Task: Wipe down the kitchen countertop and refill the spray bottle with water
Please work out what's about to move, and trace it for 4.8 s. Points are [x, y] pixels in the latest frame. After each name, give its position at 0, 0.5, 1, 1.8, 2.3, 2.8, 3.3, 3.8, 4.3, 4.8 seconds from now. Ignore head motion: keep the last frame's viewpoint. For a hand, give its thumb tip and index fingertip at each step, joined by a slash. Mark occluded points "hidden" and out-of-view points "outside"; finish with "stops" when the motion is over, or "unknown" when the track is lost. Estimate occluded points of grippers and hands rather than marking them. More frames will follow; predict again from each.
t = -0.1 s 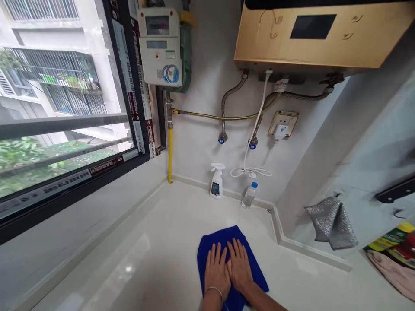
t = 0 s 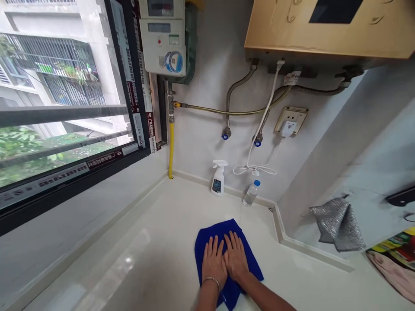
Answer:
blue cleaning cloth: [227, 258] [209, 228] [198, 208] [167, 205] [130, 252] outside outside outside outside outside
left hand: [224, 255]/[224, 241] [205, 228]/[204, 217] [196, 206]/[195, 198] [166, 205]/[163, 198] [122, 254]/[118, 242] outside outside outside outside outside
right hand: [226, 252]/[225, 236] [207, 223]/[205, 212] [198, 203]/[197, 195] [167, 200]/[164, 193] [127, 248]/[124, 234] outside/[66, 301] outside outside outside outside

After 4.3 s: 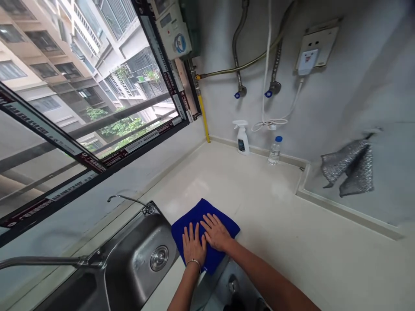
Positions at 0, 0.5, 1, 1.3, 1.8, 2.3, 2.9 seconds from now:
blue cleaning cloth: [204, 234] [235, 233] [314, 269] outside outside [319, 227] [263, 192]
left hand: [200, 236]/[196, 225] [231, 231]/[231, 217] [305, 262]/[316, 247] outside/[411, 308] outside [314, 220]/[324, 212] [258, 188]/[265, 180]
right hand: [203, 234]/[200, 221] [237, 233]/[235, 219] [323, 275]/[322, 253] outside outside [317, 222]/[327, 212] [262, 189]/[268, 181]

